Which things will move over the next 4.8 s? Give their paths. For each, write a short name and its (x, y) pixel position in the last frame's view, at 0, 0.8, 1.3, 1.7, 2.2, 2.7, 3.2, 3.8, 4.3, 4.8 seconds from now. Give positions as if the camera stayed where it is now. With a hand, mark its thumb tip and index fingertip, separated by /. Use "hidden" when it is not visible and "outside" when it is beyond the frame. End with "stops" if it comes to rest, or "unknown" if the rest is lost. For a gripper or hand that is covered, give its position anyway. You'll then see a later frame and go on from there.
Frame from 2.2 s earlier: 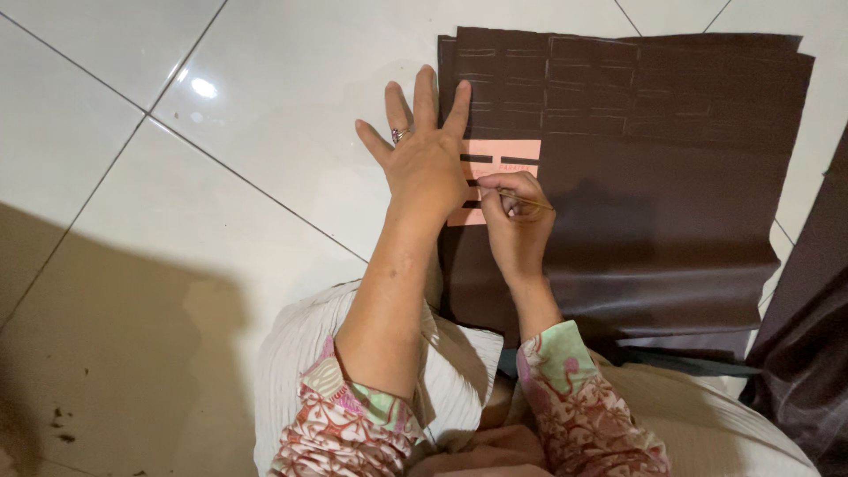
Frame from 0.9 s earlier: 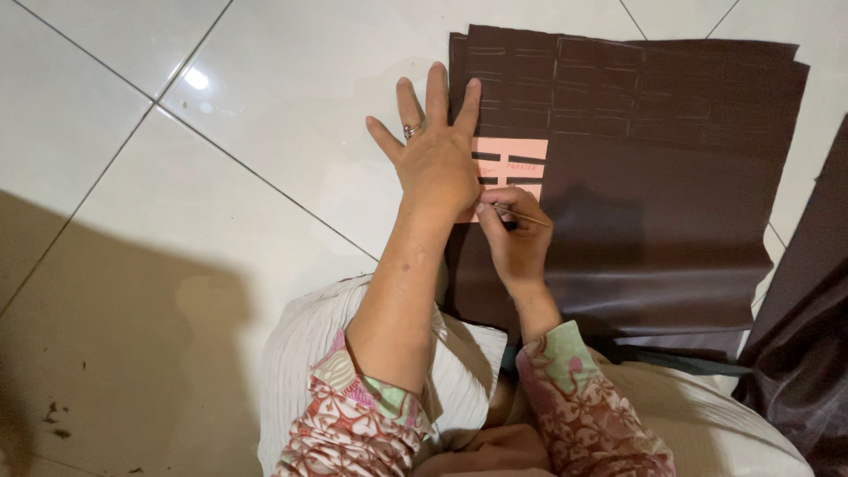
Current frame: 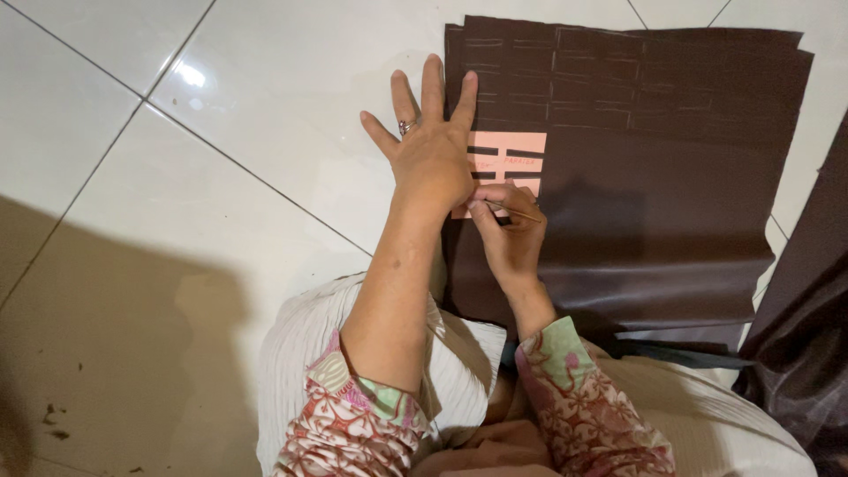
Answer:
thin gold marking pen: (510, 211) (515, 203) (517, 206) (515, 203) (511, 207) (516, 207) (552, 180) (628, 159) (538, 136) (514, 163)
left hand: (461, 202)/(470, 81) (466, 179)/(465, 75) (461, 183)/(461, 77) (466, 193)/(465, 82) (451, 209)/(468, 79) (458, 204)/(460, 81) (434, 178)/(448, 64) (427, 114)/(427, 88) (437, 102)/(442, 88) (419, 54)/(425, 12)
right hand: (473, 202)/(472, 196) (490, 196)/(486, 190) (495, 196)/(490, 192) (480, 200)/(483, 192) (473, 203)/(476, 196) (488, 203)/(485, 198) (529, 169)/(541, 162) (597, 152)/(601, 139) (539, 139)/(519, 123) (492, 156)/(494, 133)

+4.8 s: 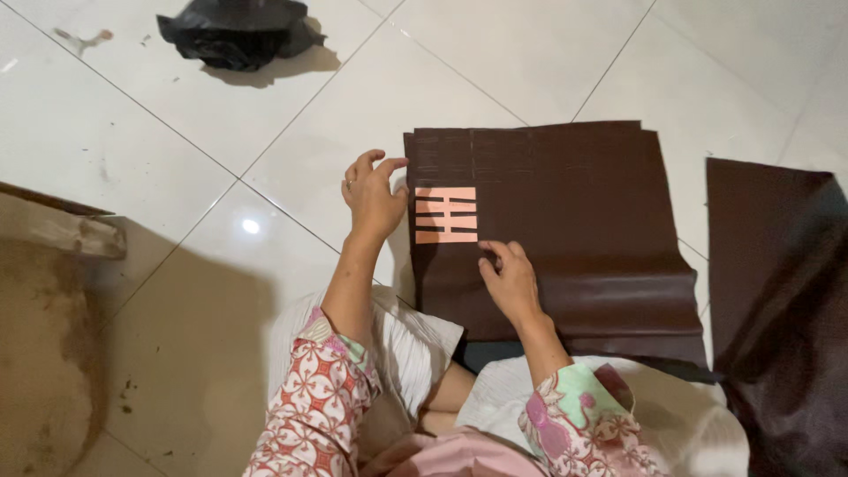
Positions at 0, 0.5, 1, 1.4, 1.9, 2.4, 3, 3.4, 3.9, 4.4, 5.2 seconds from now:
pink slotted paper template: (447, 215) (438, 232) (430, 238) (443, 247) (454, 259) (466, 265) (477, 246) (484, 251) (494, 259) stops
thin gold marking pen: (499, 262) (481, 286) (488, 297) (502, 296) hidden hidden (533, 281) (592, 256) (511, 215) (518, 224) (505, 228)
left hand: (408, 183)/(410, 156) (422, 226)/(402, 175) (430, 264)/(395, 179) (478, 309)/(465, 258) (499, 326)/(490, 262) (511, 328)/(504, 272) (510, 294)/(506, 245) (526, 290)/(512, 247) (538, 301)/(525, 263) (527, 311)/(506, 277) (527, 323)/(505, 288)
right hand: (480, 258)/(480, 240) (464, 290)/(477, 249) (464, 307)/(479, 263) (482, 309)/(490, 265) (493, 309)/(503, 265) (507, 311)/(511, 268) (516, 291)/(518, 248) (580, 241)/(551, 228) (490, 213)/(481, 206) (491, 220)/(488, 208) (483, 226)/(477, 220)

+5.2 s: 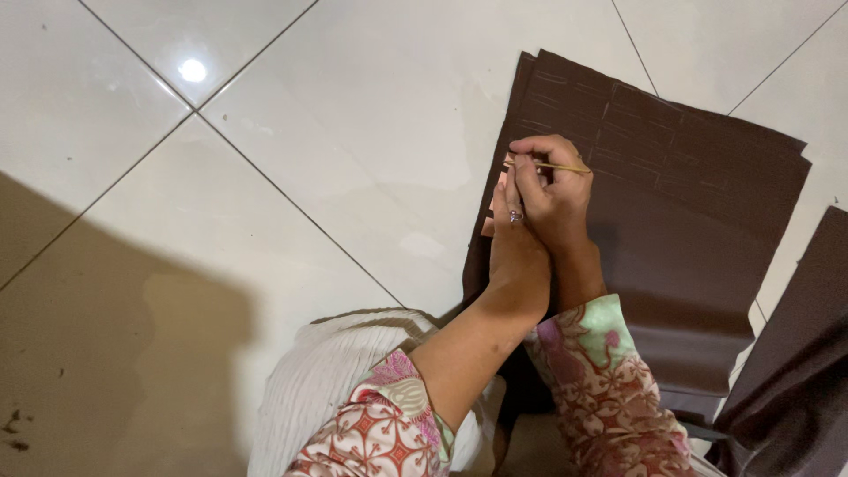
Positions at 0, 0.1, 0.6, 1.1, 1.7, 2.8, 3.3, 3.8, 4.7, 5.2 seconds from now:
thin gold marking pen: (549, 166) (547, 165) (553, 168) (540, 166) (539, 169) (528, 182) (525, 182) (529, 175) (564, 203) (539, 205)
left hand: (527, 266)/(513, 224) (529, 261)/(514, 216) (524, 262)/(508, 213) (525, 263)/(516, 208) (527, 266)/(524, 205) (528, 262)/(526, 209) (523, 261)/(524, 202) (520, 262)/(520, 203) (511, 215)/(523, 179) (475, 172)/(486, 160)
right hand: (523, 155)/(518, 146) (523, 155)/(515, 149) (524, 153)/(521, 148) (516, 156)/(511, 150) (512, 157)/(506, 154) (503, 173)/(498, 173) (503, 174)/(498, 171) (508, 168)/(501, 164) (554, 181)/(564, 169) (511, 178)/(522, 170)

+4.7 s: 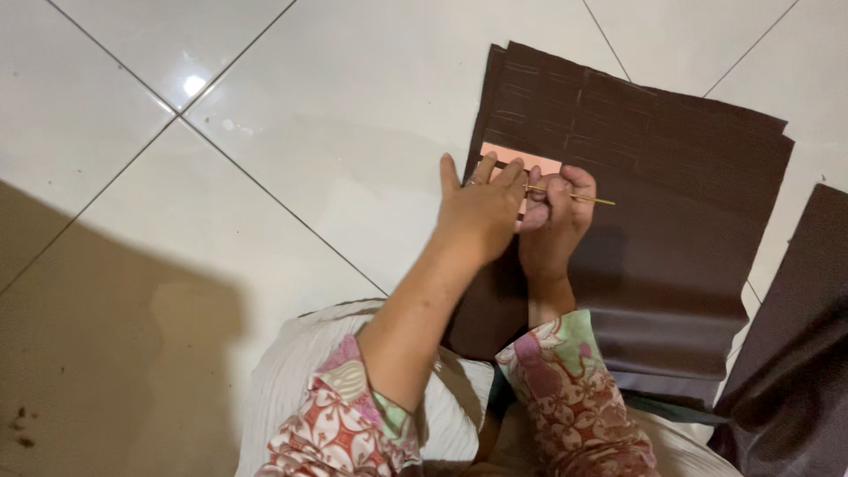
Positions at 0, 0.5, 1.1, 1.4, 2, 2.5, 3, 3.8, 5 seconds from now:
thin gold marking pen: (570, 195) (543, 198) (518, 207) (516, 209) (510, 212) stops
left hand: (514, 211)/(525, 172) (473, 167)/(485, 154) (475, 177)/(475, 152) (477, 175)/(474, 152) (478, 175)/(473, 152) (478, 176)/(473, 152) (477, 177)/(473, 152) (466, 196)/(474, 152) (464, 208)/(473, 146)
right hand: (557, 171)/(568, 158) (512, 170)/(523, 161) (486, 179)/(491, 173) (482, 179)/(484, 179) (480, 183)/(481, 184) (482, 187)/(481, 189) (486, 193)/(485, 195) (482, 201)/(483, 205) (485, 204)/(484, 207)

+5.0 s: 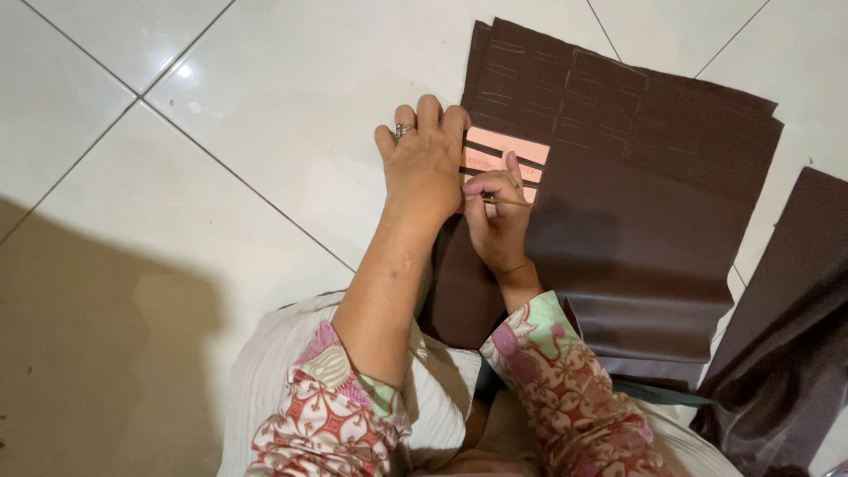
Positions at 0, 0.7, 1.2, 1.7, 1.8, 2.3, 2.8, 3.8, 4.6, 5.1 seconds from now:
pink slotted paper template: (500, 178) (500, 178) (500, 178) (500, 178) (500, 178) (500, 178) (496, 174) (667, 249) (528, 223) (500, 179)
thin gold marking pen: (497, 200) (496, 199) (495, 200) (493, 202) (493, 202) (489, 203) (567, 225) (745, 275) (562, 216) (562, 175)
left hand: (450, 192)/(458, 127) (447, 188)/(456, 129) (448, 192)/(458, 130) (452, 183)/(457, 130) (452, 178)/(458, 130) (452, 176)/(458, 129) (451, 174)/(459, 119) (455, 109)/(458, 74) (401, 119)/(423, 99) (357, 255)/(374, 243)
right hand: (472, 187)/(470, 191) (471, 185)/(471, 191) (470, 188)/(468, 193) (468, 195)/(467, 199) (467, 196)/(466, 200) (464, 197)/(464, 202) (533, 164)/(524, 144) (693, 259)/(703, 259) (555, 226)/(556, 211) (532, 179)/(526, 171)

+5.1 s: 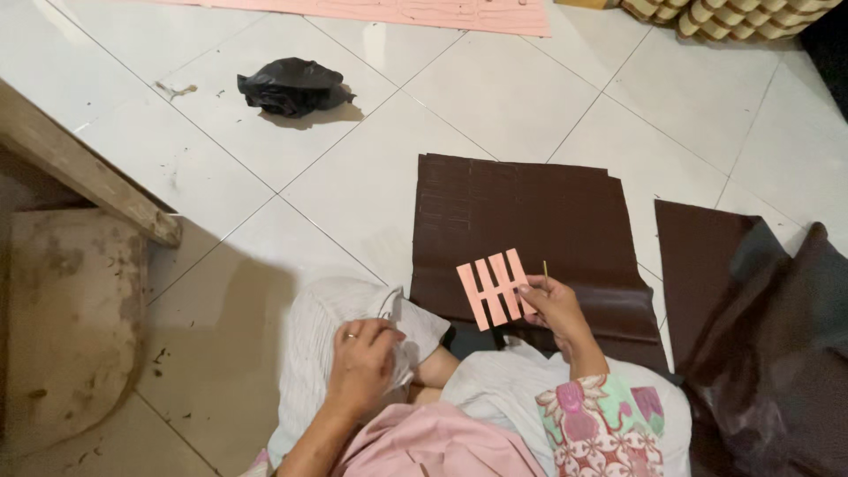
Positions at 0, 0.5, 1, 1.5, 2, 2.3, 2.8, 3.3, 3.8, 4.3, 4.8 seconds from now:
pink slotted paper template: (497, 289) (491, 283) (495, 284) (490, 295) (487, 308) (479, 316) (455, 275) (452, 256) (455, 269) stops
thin gold marking pen: (546, 278) (543, 270) (545, 264) (542, 274) (543, 278) (533, 278) (513, 262) (479, 306) (468, 323) (473, 330) (474, 332)
left hand: (387, 351)/(399, 337) (433, 366)/(437, 354) (433, 351)/(430, 344) (429, 361)/(429, 354) (430, 364)/(437, 350) (441, 330)/(440, 303) (441, 262)/(442, 242) (437, 247)/(431, 223) (458, 297)/(461, 245) (460, 304)/(452, 249) (461, 305)/(454, 251)
right hand: (522, 285)/(518, 283) (520, 279)/(515, 273) (520, 268)/(517, 262) (519, 279)/(513, 272) (515, 287)/(514, 283) (506, 291)/(503, 289) (493, 284)/(502, 258) (470, 331)/(479, 289) (471, 353)/(474, 305) (475, 359)/(478, 309) (475, 359)/(479, 311)

